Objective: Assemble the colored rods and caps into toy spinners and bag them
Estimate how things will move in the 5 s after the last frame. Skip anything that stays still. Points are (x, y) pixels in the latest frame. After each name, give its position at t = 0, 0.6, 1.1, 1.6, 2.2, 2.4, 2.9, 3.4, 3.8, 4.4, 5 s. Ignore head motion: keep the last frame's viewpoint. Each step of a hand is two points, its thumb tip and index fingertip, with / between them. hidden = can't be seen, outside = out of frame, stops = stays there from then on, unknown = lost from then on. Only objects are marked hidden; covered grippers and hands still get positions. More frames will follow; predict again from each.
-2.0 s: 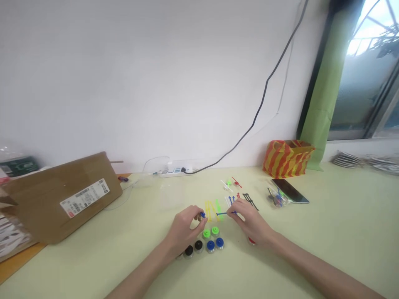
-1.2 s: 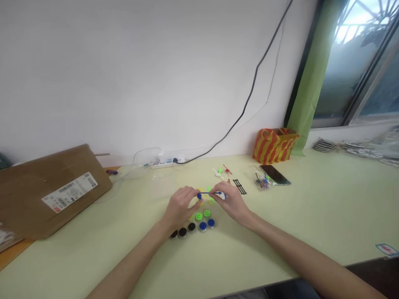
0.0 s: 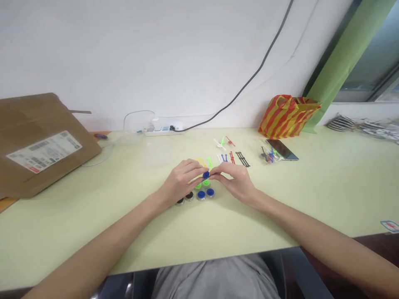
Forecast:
blue spinner cap: (206, 175) (209, 181) (207, 182) (204, 172) (205, 176) (220, 156) (214, 150) (210, 147) stops
blue rod: (211, 174) (209, 184) (207, 187) (203, 173) (205, 175) (220, 156) (208, 145) stops
left hand: (204, 177)/(211, 173) (206, 183)/(209, 185) (205, 183)/(212, 182) (203, 173)/(205, 170) (203, 176)/(204, 171) (203, 173)/(202, 154) (190, 168)/(197, 155) (188, 168)/(197, 169) (187, 179)/(195, 185) (183, 179)/(185, 183) (192, 174)/(202, 175)
right hand: (211, 176)/(210, 178) (214, 176)/(212, 181) (213, 177)/(215, 181) (210, 172)/(214, 177) (207, 176)/(207, 177) (221, 158)/(221, 159) (209, 146)/(210, 146) (228, 152)/(220, 152) (208, 188)/(204, 188) (195, 211)/(189, 195) (201, 194)/(203, 194)

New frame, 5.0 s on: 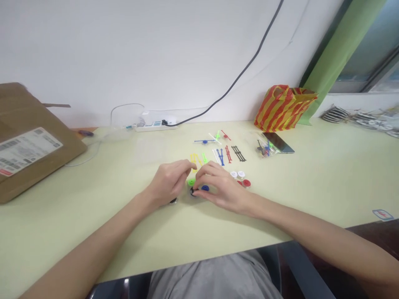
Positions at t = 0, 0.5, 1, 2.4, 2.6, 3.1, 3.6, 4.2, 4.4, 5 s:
black spinner cap: (193, 191) (197, 165) (184, 156) (198, 167) (200, 167) (200, 169) (200, 172) (198, 170) (198, 172) (194, 173)
yellow rod: hidden hidden (195, 162) (208, 167) (207, 166) (208, 162) (202, 166) (197, 165) (196, 166) (194, 172)
left hand: (184, 171)/(196, 173) (198, 172)/(202, 163) (185, 160)/(187, 153) (194, 170)/(196, 171) (197, 171)/(198, 170) (197, 173)/(197, 176) (197, 174)/(195, 180) (199, 174)/(191, 181) (199, 176)/(192, 182) (196, 175)/(188, 183)
right hand: (194, 193)/(196, 193) (207, 165)/(202, 163) (199, 158)/(199, 161) (202, 164)/(210, 164) (201, 168)/(206, 158) (202, 167)/(209, 165) (200, 173)/(205, 172) (206, 169)/(196, 169) (209, 170)/(196, 173) (207, 177)/(193, 177)

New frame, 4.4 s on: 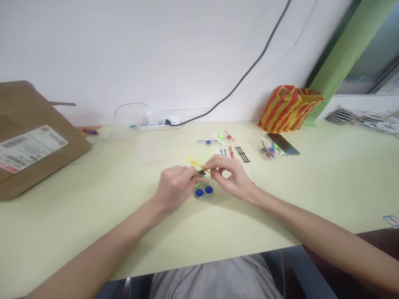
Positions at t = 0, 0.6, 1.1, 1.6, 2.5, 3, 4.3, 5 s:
black spinner cap: (202, 172) (199, 173) (202, 175) (204, 171) (182, 157) (184, 159) (193, 161) (204, 169)
yellow rod: (201, 166) (200, 172) (202, 172) (207, 173) (203, 158) (203, 162) stops
black rod: (245, 154) (245, 154) (245, 154) (245, 154) (245, 154) (245, 154) (249, 142) (203, 161)
left hand: (203, 176)/(195, 182) (200, 175)/(191, 183) (203, 176)/(197, 182) (206, 178)/(202, 179) (186, 160)/(179, 162) (188, 161)/(183, 164) (197, 165)/(193, 164) (207, 174)/(202, 177)
right hand: (213, 171)/(201, 174) (211, 177)/(197, 178) (202, 171)/(204, 174) (205, 177)/(213, 175) (207, 155)/(205, 159) (207, 160)/(205, 165) (249, 140)/(249, 142) (205, 165)/(211, 162)

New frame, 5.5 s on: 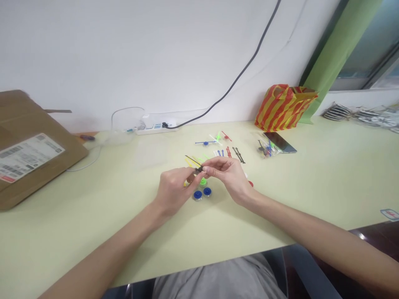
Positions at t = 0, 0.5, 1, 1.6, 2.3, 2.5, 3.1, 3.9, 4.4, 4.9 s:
black spinner cap: (199, 169) (197, 174) (198, 171) (197, 146) (203, 144) stops
yellow rod: (198, 164) (198, 164) (198, 164) (198, 164) (198, 164) (198, 164) (198, 164) (197, 164) (207, 154) (213, 160)
black rod: (198, 164) (195, 169) (200, 170) (195, 145) (202, 143) stops
yellow spinner cap: (181, 187) (181, 187) (181, 187) (181, 187) (181, 187) (181, 187) (182, 183) (185, 164) (193, 163) (205, 170)
left hand: (203, 175)/(196, 182) (200, 177)/(193, 185) (200, 176)/(195, 178) (174, 162)/(181, 149) (168, 170)/(183, 168) (170, 172)/(180, 177) (184, 186)/(183, 185) (185, 166)/(190, 163) (196, 166)/(195, 164) (206, 174)/(212, 167)
right hand: (201, 170)/(203, 167) (200, 174)/(200, 171) (195, 174)/(196, 168) (199, 146)/(197, 148) (210, 160)/(203, 158) (210, 171)/(200, 171) (204, 158)/(202, 160) (200, 162)/(199, 165) (210, 148)/(211, 153) (212, 162)/(213, 159)

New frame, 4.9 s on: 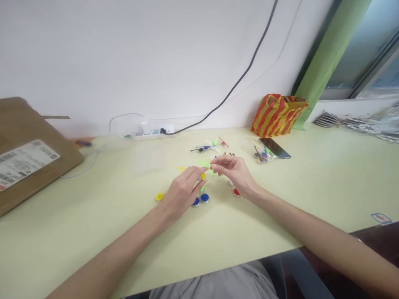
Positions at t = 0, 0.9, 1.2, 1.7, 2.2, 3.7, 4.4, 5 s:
yellow rod: (211, 166) (205, 177) (206, 178) (206, 179) (207, 180) (203, 174) (198, 150) (198, 152)
yellow spinner cap: (203, 177) (205, 179) (203, 181) (205, 183) (205, 182) (203, 177) (198, 153) (198, 153)
left hand: (203, 181)/(209, 173) (203, 181)/(203, 185) (200, 180)/(205, 182) (200, 183)/(206, 186) (200, 183)/(205, 189) (205, 184)/(205, 179) (186, 173)/(194, 165) (175, 166)/(182, 164)
right hand: (210, 169)/(211, 165) (204, 180)/(209, 179) (204, 180)/(208, 180) (205, 181)/(209, 184) (205, 181)/(210, 184) (202, 178)/(206, 180) (199, 149)/(198, 150) (217, 162)/(211, 163)

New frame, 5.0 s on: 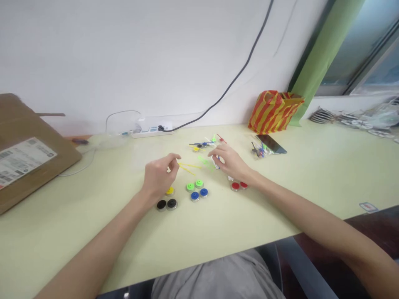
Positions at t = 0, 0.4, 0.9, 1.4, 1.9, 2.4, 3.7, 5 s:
clear plastic bag: (147, 154) (147, 154) (147, 154) (147, 154) (147, 154) (149, 156) (173, 153) (184, 140)
left hand: (174, 163)/(181, 160) (174, 166)/(184, 161) (165, 158)/(171, 155) (167, 164)/(174, 152) (149, 158)/(151, 146) (149, 165)/(151, 161) (161, 165)/(165, 154) (184, 142)/(182, 148)
right hand: (215, 158)/(209, 160) (214, 164)/(207, 164) (224, 155)/(217, 158) (222, 160)/(215, 164) (238, 148)/(231, 139) (237, 149)/(232, 144) (193, 152)/(192, 142) (210, 149)/(196, 142)

